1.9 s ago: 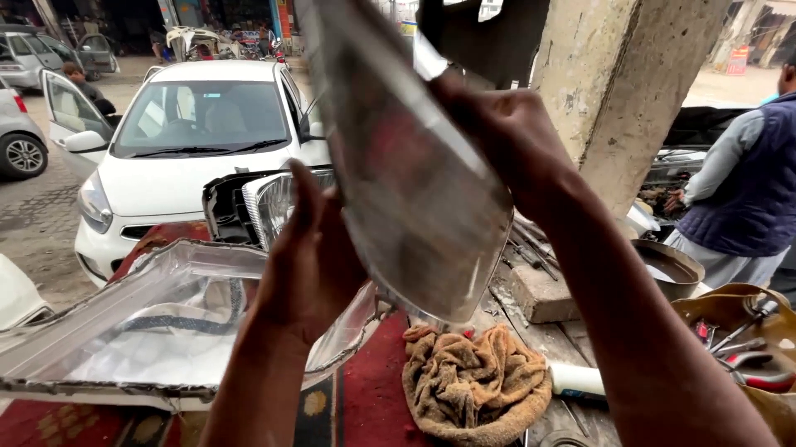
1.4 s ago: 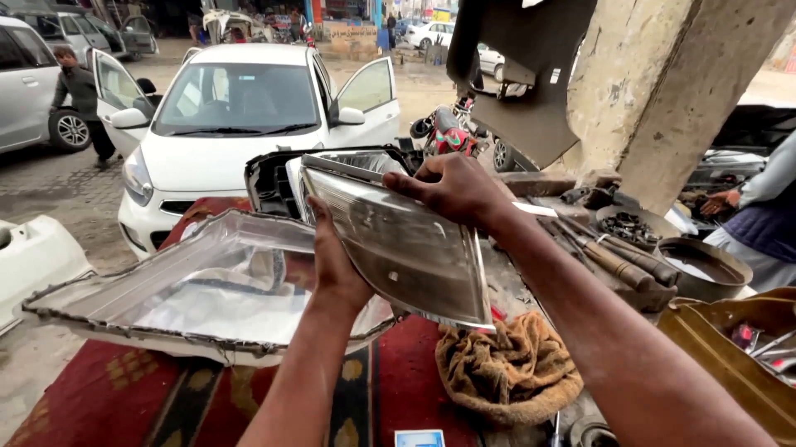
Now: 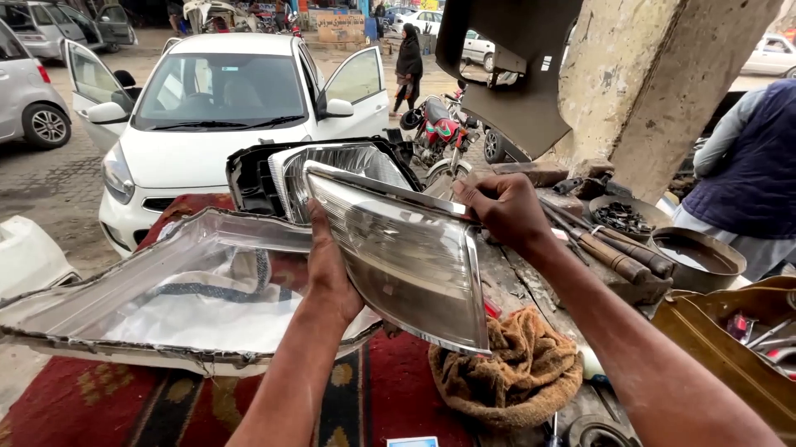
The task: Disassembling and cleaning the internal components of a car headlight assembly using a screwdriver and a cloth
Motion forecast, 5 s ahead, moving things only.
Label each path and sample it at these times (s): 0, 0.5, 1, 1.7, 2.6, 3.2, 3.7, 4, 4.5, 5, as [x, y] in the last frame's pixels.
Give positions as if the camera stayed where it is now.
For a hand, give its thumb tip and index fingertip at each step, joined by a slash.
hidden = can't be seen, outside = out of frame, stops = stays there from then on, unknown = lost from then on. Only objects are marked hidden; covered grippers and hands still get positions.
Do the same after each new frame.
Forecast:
chrome headlight reflector insert with lens: [400, 261] [414, 259] [392, 247] [375, 244] [412, 314] [422, 337] [397, 259] [416, 312] [382, 235] [381, 267]
chrome trim strip: [410, 196] [417, 197] [416, 195] [399, 192] hidden hidden hidden hidden [402, 213] [409, 217]
brown cloth: [507, 370] [507, 370] [507, 370] [528, 321] [456, 229] [460, 228] [450, 238] [428, 206] [448, 283] [479, 281]
left hand: [310, 201]/[369, 214] [317, 202]/[370, 220] [299, 172]/[346, 185] [274, 181]/[328, 179] [342, 191]/[398, 183] [359, 190]/[396, 179] [340, 203]/[371, 192] [353, 206]/[377, 194] [330, 201]/[350, 215] [303, 203]/[314, 205]
right hand: [457, 187]/[462, 210] [472, 191]/[472, 215] [497, 213]/[502, 222] [514, 283]/[515, 289] [362, 237]/[360, 190] [364, 221]/[368, 188] [367, 265]/[364, 233] [367, 219]/[355, 174] [385, 327]/[383, 289] [458, 293]/[465, 254]

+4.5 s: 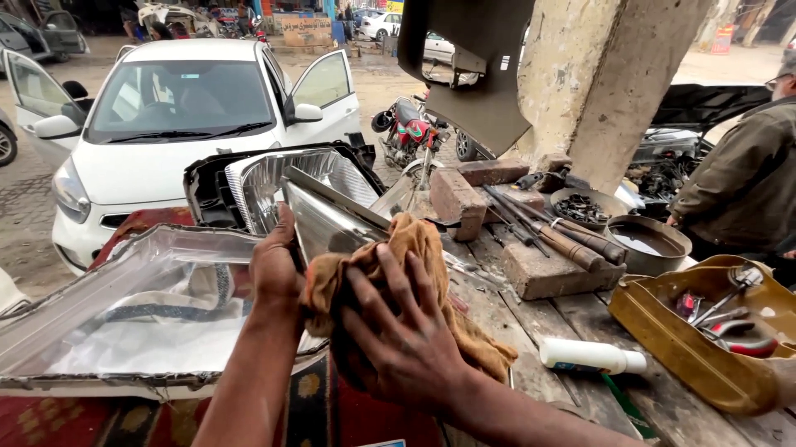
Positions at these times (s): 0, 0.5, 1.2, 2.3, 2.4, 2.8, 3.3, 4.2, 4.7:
chrome headlight reflector insert with lens: [342, 236] [344, 268] [354, 281] [371, 283] [371, 282] [382, 297] [350, 299] [352, 311] [358, 302]
chrome trim strip: [361, 214] [369, 218] [408, 225] [395, 233] [394, 231] [403, 140] [422, 198] [454, 292] [445, 274]
brown cloth: [398, 279] [431, 275] [479, 367] [475, 358] stops
left hand: [286, 205]/[308, 218] [258, 208]/[271, 209] [251, 201]/[276, 188] [324, 198]/[321, 209] [323, 196]/[320, 212] [330, 196]/[336, 220] [276, 184]/[298, 206] [286, 179]/[324, 201] [284, 166]/[315, 187]
right hand: [343, 329]/[339, 290] [417, 289]/[424, 250] [467, 325]/[474, 305] [443, 277]/[440, 232] [443, 271]/[443, 228] [453, 218]/[455, 201] [457, 239]/[463, 212] [451, 312]/[432, 287] [435, 198]/[424, 210]

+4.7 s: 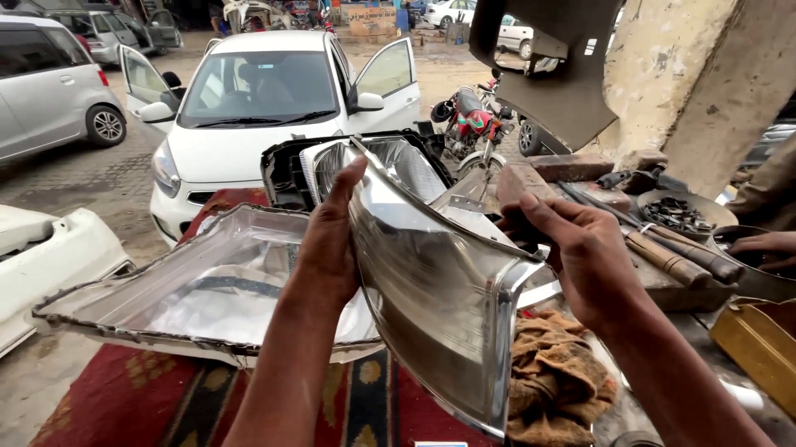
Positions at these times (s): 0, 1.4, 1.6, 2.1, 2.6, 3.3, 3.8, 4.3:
chrome headlight reflector insert with lens: [429, 298] [420, 261] [417, 258] [421, 263] [430, 263] [441, 251] [430, 249] [433, 230]
left hand: [366, 154]/[392, 177] [342, 155]/[354, 161] [345, 153]/[352, 159] [347, 153]/[357, 161] [350, 152]/[366, 155] [341, 154]/[407, 155] [338, 154]/[395, 155] [370, 158]/[382, 171]
right hand: [518, 194]/[503, 206] [471, 197]/[454, 193] [472, 195]/[455, 196] [473, 193]/[456, 193] [479, 196]/[467, 193] [491, 184]/[477, 175] [502, 172]/[490, 169] [414, 292]/[444, 157]

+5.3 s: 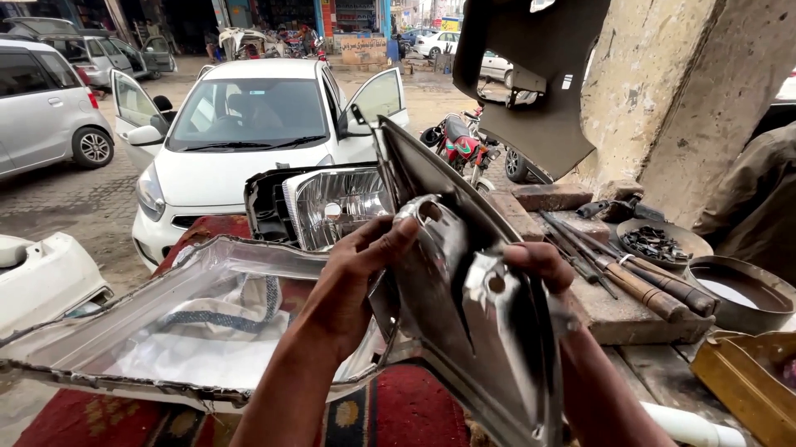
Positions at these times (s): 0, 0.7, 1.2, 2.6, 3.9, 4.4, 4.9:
chrome headlight reflector insert with lens: [466, 286] [394, 246] [392, 252] [402, 261] [397, 253] [415, 273] [435, 286]
red-handled screwdriver: hidden hidden hidden hidden [521, 207] [603, 173] [511, 210]
left hand: [407, 222]/[417, 218] [382, 215]/[359, 187] [368, 206]/[349, 181] [389, 222]/[371, 181] [389, 212]/[364, 180] [418, 244]/[389, 193] [448, 264]/[425, 213]
right hand: [492, 255]/[462, 187] [470, 223]/[456, 245] [480, 316]/[485, 322] [475, 294]/[489, 272] [511, 216]/[519, 181] [642, 156]/[647, 129] [505, 211]/[520, 177]

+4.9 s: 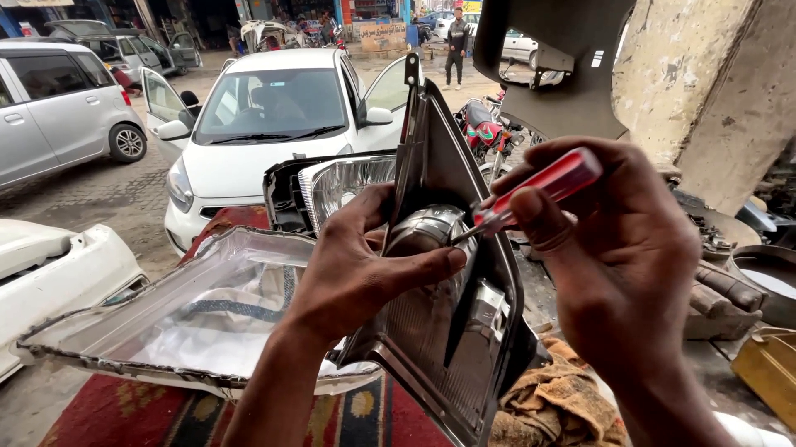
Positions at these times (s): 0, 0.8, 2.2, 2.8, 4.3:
chrome headlight reflector insert with lens: [448, 279] [426, 269] [421, 265] [406, 262] [406, 278]
red-handled screwdriver: [529, 199] [630, 166] hidden hidden hidden
blue-handled screwdriver: hidden hidden hidden [591, 331] [412, 247]
left hand: [460, 257]/[438, 202] [432, 247]/[410, 193] [404, 228]/[398, 182] [394, 225]/[383, 178] [412, 223]/[377, 204]
right hand: [522, 199]/[539, 162] [671, 134]/[660, 104] outside [594, 364]/[563, 349] [395, 260]/[435, 209]

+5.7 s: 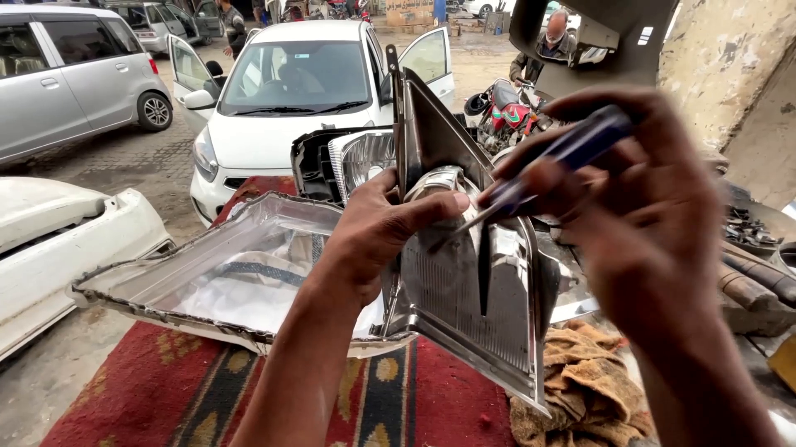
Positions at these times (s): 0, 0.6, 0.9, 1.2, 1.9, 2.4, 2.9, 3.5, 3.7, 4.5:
chrome headlight reflector insert with lens: [460, 248] [463, 251] [462, 253] [463, 244] [451, 288] [450, 290] [447, 290] [465, 262] [462, 248] [442, 236]
blue-handled screwdriver: [541, 171] [638, 119] [638, 123] [604, 160] [457, 230] [444, 238] [450, 235] [484, 221] [565, 192] [646, 136]
left hand: [455, 203]/[437, 170] [470, 217]/[412, 166] [473, 216]/[423, 173] [458, 191]/[413, 170] [457, 196]/[409, 180] [446, 206]/[413, 187] [465, 201]/[413, 190] [465, 202]/[413, 178] [458, 203]/[411, 177] [438, 191]/[392, 154]
right hand: [528, 176]/[552, 127] [639, 102]/[697, 49] [634, 103]/[688, 53] [602, 150]/[635, 94] [433, 249]/[441, 212] [420, 269]/[425, 218] [430, 258]/[434, 196] [475, 232]/[478, 175] [555, 179]/[559, 119] [642, 117]/[688, 43]

